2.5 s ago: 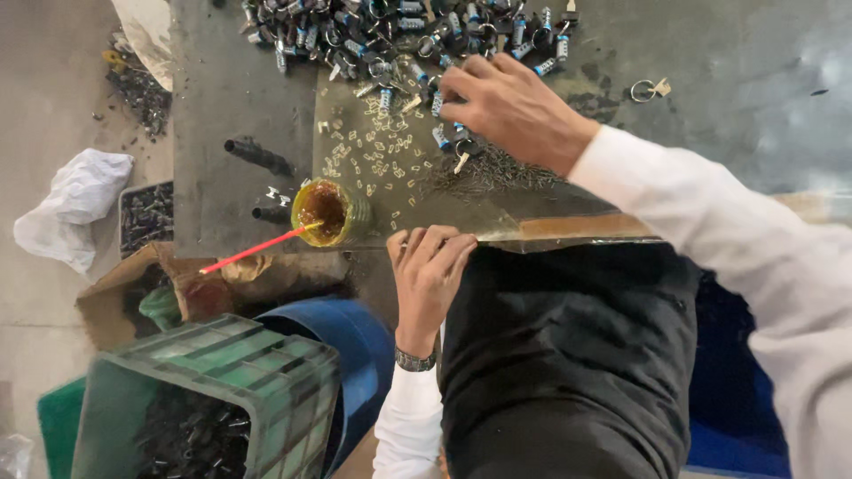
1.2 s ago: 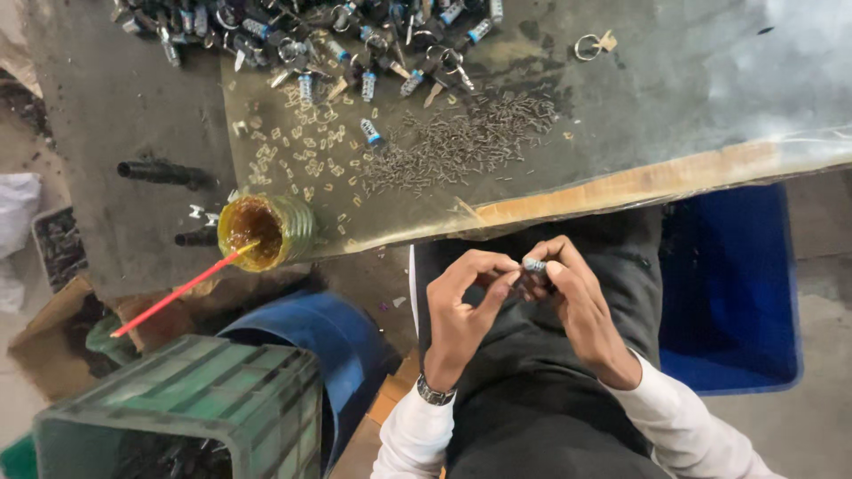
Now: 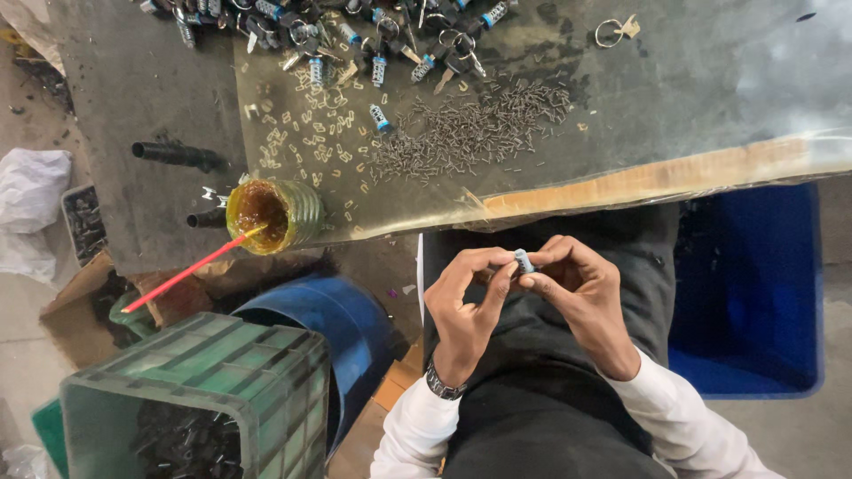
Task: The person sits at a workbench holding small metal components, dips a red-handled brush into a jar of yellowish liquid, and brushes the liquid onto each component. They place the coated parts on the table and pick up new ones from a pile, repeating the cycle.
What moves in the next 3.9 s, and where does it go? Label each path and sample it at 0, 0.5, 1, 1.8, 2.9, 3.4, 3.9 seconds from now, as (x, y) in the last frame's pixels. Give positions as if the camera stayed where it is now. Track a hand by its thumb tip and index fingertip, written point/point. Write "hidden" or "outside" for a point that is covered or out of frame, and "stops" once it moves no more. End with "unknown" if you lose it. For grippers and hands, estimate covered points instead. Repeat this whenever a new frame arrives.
red-handled brush: (193, 269) (193, 269) (193, 269) (400, 292) (358, 288) (202, 265) (202, 265)
lock cylinder with keys: (524, 262) (529, 263) (517, 285) (516, 276) (544, 262) hidden hidden
left hand: (510, 266)/(504, 256) (519, 270)/(514, 261) (212, 288)/(193, 284) (365, 304)/(377, 290) (310, 310)/(325, 298) (251, 306)/(212, 307) (375, 100)/(358, 97)
right hand: (526, 277)/(531, 265) (536, 276)/(543, 263) (521, 302)/(520, 287) (527, 290)/(528, 282) (556, 277)/(555, 270) (736, 233)/(747, 225) (706, 230)/(720, 217)

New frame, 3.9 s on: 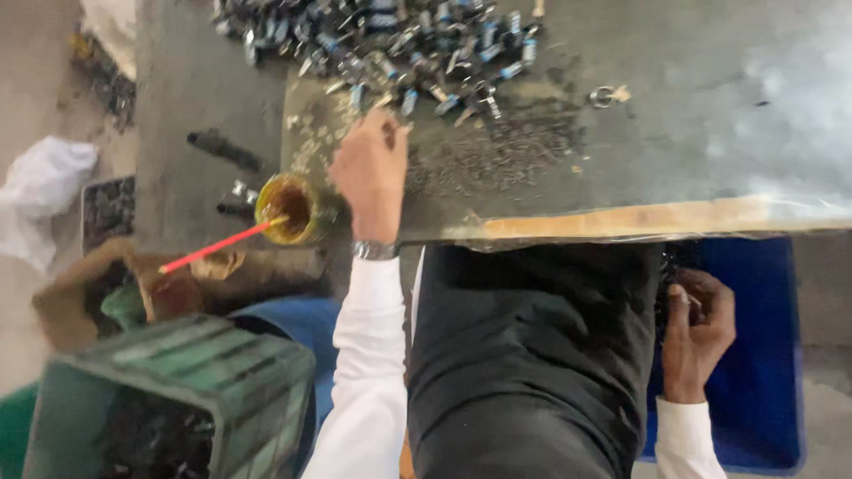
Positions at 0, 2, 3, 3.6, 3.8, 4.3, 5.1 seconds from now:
lock cylinder with keys: hidden hidden hidden (560, 301) (564, 308) (549, 287) (511, 281)
right hand: (679, 278)/(692, 269) (693, 299)/(697, 291) (636, 306)/(635, 299) (548, 306)/(541, 303) (563, 314)/(546, 311) (557, 299)/(536, 289) (514, 301)/(512, 285)

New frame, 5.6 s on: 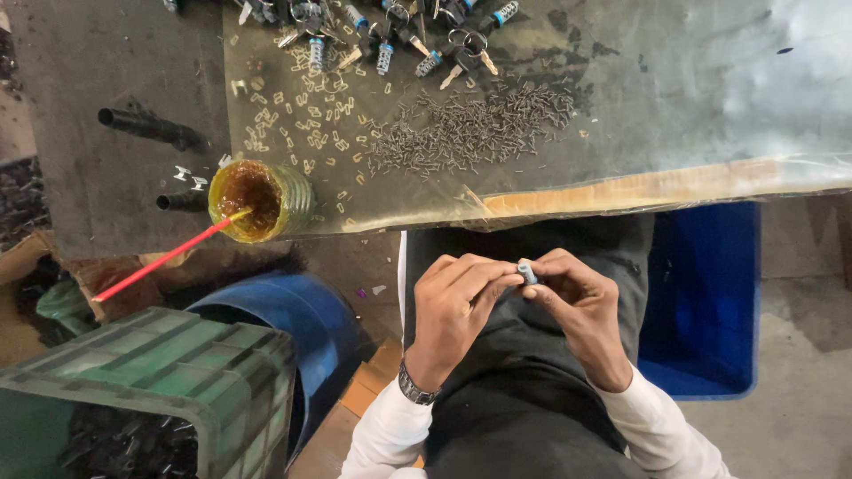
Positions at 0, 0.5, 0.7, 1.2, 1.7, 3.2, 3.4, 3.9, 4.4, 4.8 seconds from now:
red-handled brush: (172, 255) (172, 255) (172, 255) (195, 292) (395, 288) (184, 260) stops
lock cylinder with keys: (527, 271) (508, 313) (516, 294) (500, 279) (497, 279) hidden hidden hidden hidden hidden
lock cylinder with keys: (427, 64) (427, 64) (427, 64) (427, 64) (427, 64) (427, 64) (428, 62) (545, 247) (543, 295) (560, 270)
left hand: (516, 280)/(513, 270) (489, 295)/(490, 293) (282, 279)/(297, 279) (179, 293)/(196, 282) (373, 288)/(383, 280) (405, 207)/(406, 200) (432, 73)/(425, 64) (543, 251)/(535, 232) (534, 224)/(529, 186) (519, 271)/(517, 261)
right hand: (527, 288)/(526, 269) (523, 321)/(517, 307) (520, 310)/(512, 290) (509, 290)/(501, 283) (510, 291)/(505, 287) (681, 237)/(704, 224) (642, 259)/(651, 246) (570, 299)/(573, 278) (552, 298)/(525, 287) (551, 282)/(546, 258)

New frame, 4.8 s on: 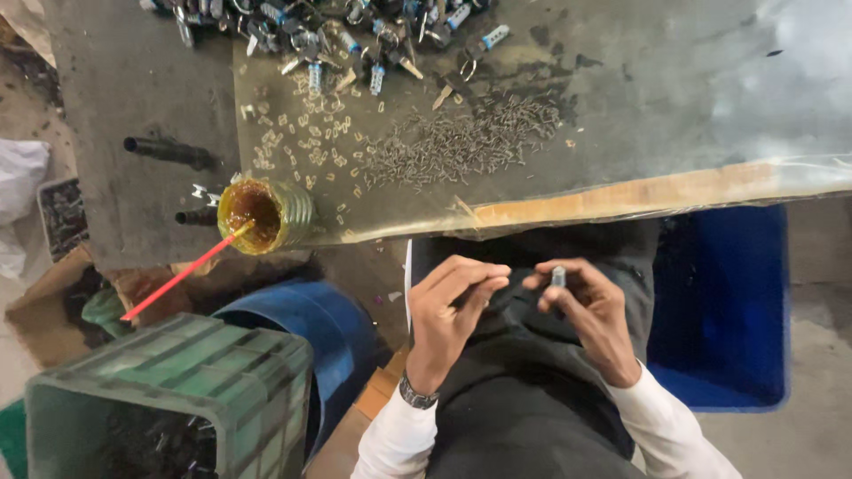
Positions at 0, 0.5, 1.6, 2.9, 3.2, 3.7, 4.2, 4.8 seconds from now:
red-handled brush: (188, 271) (188, 271) (188, 271) (188, 271) (188, 271) (215, 300) (399, 292) (417, 280)
lock cylinder with keys: (558, 277) (549, 272) (543, 274) (526, 299) (519, 296) (490, 279) (506, 271) (508, 271)
left hand: (503, 278)/(499, 269) (516, 288)/(514, 279) (510, 287)/(507, 277) (507, 301)/(500, 290) (278, 281)/(276, 275) (192, 315)/(200, 298) (366, 298)/(377, 286) (391, 283)/(401, 274)
right hand: (545, 289)/(541, 265) (547, 288)/(539, 269) (546, 287)/(537, 270) (538, 307)/(543, 297) (519, 307)/(519, 293) (492, 296)/(498, 287) (512, 287)/(515, 284) (513, 286)/(516, 283)

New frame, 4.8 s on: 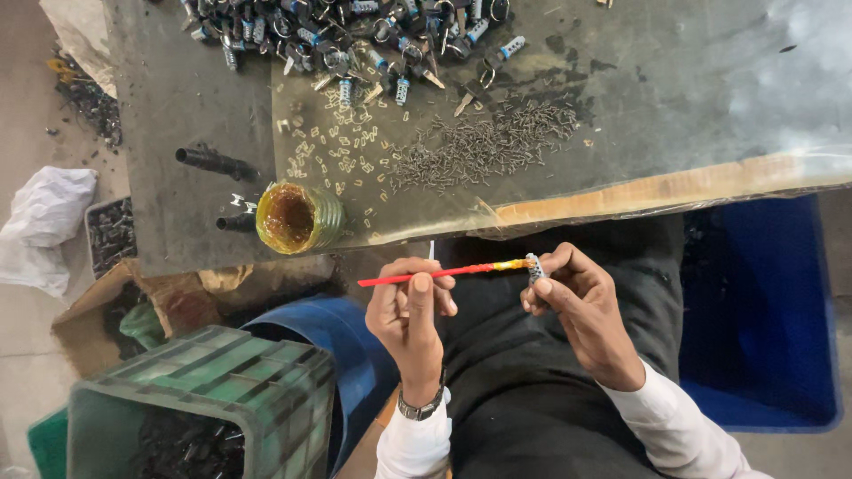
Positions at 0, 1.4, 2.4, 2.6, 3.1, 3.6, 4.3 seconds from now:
red-handled brush: (445, 273) (224, 268) stops
lock cylinder with keys: (402, 90) (401, 83) (529, 269) (526, 272) (560, 266) (569, 254) (576, 258)
left hand: (420, 275)/(429, 268) (418, 94)/(393, 83) (534, 282)/(530, 264) (518, 281)/(522, 266) (550, 282)/(557, 262) (555, 272)/(558, 251) (569, 271)/(570, 253)
right hand: (541, 281)/(544, 279) (682, 242)/(706, 222) (549, 270)/(541, 269) (554, 277)/(549, 285) (587, 256)/(563, 270) (582, 255)/(567, 255) (583, 261)/(571, 250)

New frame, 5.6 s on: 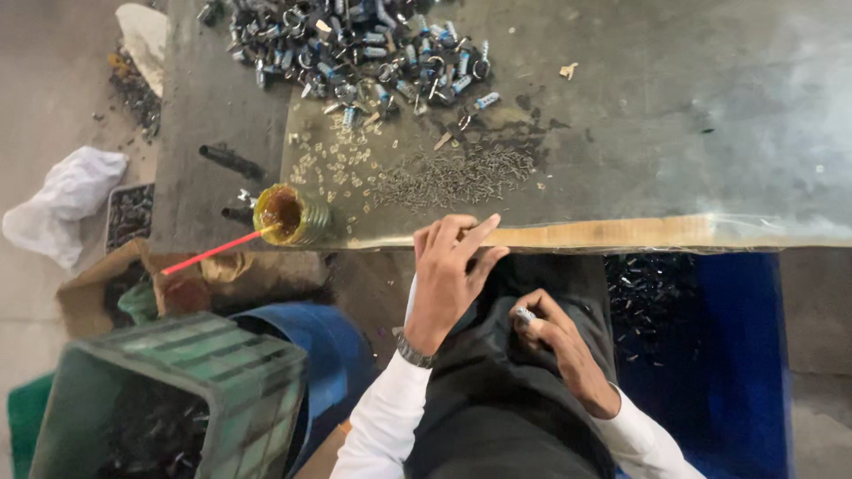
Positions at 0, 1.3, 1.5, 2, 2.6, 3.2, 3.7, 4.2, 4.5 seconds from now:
red-handled brush: (221, 249) (221, 249) (221, 249) (221, 249) (221, 249) (221, 249) (201, 237) (211, 287) (296, 285)
lock cylinder with keys: (524, 315) (479, 306) (466, 307) (465, 298) (461, 298) (465, 299) (458, 298) (458, 276) (451, 263)
left hand: (506, 253)/(495, 217) (448, 310)/(448, 302) (449, 307)/(447, 298) (449, 304)/(445, 294) (449, 302)/(445, 292) (440, 302)/(436, 287) (226, 228)/(204, 219) (243, 272)/(245, 270) (318, 277)/(313, 270)
right hand: (533, 322)/(521, 324) (481, 323)/(479, 315) (467, 323)/(468, 317) (485, 295)/(463, 312) (475, 302)/(457, 316) (480, 301)/(473, 309) (461, 306)/(448, 290) (469, 286)/(461, 280) (466, 272)/(459, 271)

